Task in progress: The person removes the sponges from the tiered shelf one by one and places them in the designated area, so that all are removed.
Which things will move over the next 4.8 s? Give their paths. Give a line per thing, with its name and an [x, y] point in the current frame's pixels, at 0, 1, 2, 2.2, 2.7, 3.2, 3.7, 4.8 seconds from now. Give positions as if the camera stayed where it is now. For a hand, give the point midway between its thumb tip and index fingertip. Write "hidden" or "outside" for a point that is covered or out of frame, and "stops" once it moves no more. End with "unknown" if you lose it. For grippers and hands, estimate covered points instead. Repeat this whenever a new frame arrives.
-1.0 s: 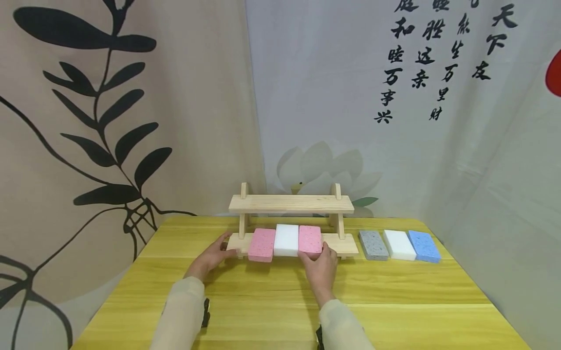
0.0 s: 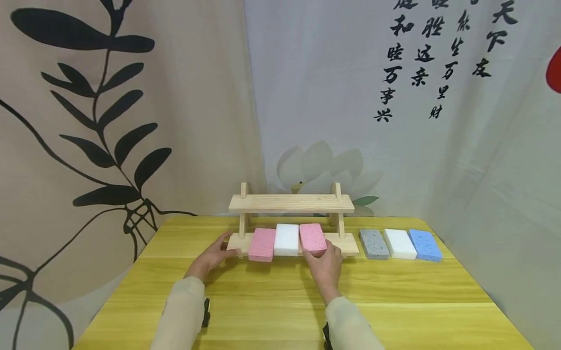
pink sponge: [313, 238] [354, 245] [384, 266] [384, 266] [387, 272] [386, 275] stops
right hand: [310, 246] [355, 253] [383, 273] [383, 274] [387, 278] [385, 279] [385, 270] [354, 255]

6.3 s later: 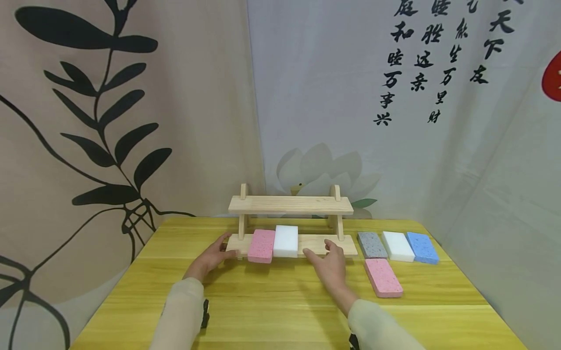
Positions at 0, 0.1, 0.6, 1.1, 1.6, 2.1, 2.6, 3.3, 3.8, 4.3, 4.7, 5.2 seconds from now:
white sponge: [286, 241] [286, 241] [286, 241] [286, 240] [286, 239] [287, 240] [288, 239] [299, 240] [311, 243] [321, 246] [333, 247] [343, 249]
right hand: [310, 244] [307, 244] [295, 243] [284, 242] [279, 244] [278, 245] [281, 244] [295, 245] [308, 248] [320, 250] [332, 251] [343, 253]

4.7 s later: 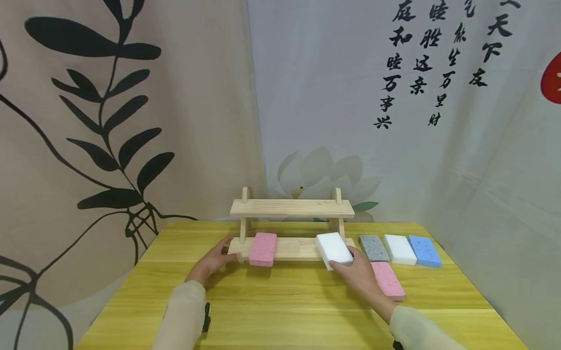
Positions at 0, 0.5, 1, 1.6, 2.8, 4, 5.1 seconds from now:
white sponge: [334, 250] [344, 252] [359, 252] [377, 253] [412, 266] [411, 278] [411, 277]
right hand: [334, 253] [344, 255] [359, 256] [377, 258] [412, 269] [414, 280] [400, 262]

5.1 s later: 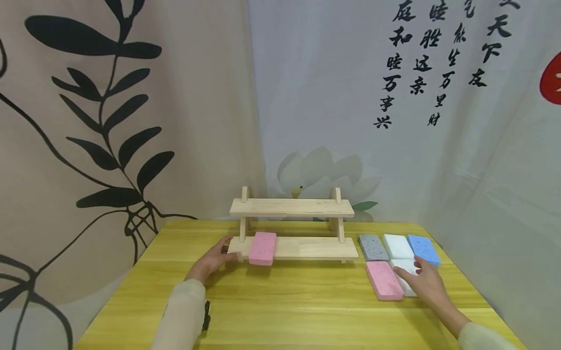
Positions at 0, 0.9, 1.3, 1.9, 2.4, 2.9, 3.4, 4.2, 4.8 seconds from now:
right hand: [399, 261] [360, 247] [345, 244] [306, 240] [281, 243] [263, 247] [256, 250] [259, 251] [264, 251]

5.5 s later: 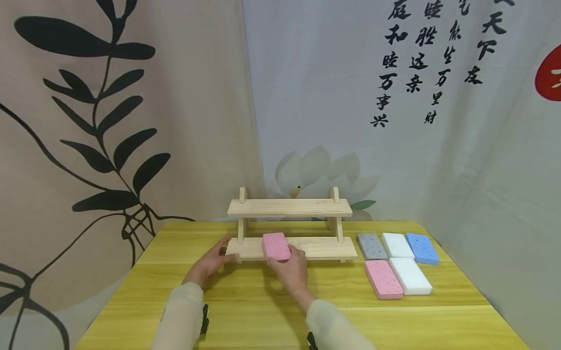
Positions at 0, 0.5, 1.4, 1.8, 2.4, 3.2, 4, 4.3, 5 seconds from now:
pink sponge: [276, 247] [285, 248] [310, 250] [327, 251] [353, 252] [386, 252] [423, 260] [436, 267] [443, 275]
right hand: [272, 253] [282, 253] [309, 254] [326, 255] [353, 256] [385, 257] [424, 265] [437, 269] [445, 277]

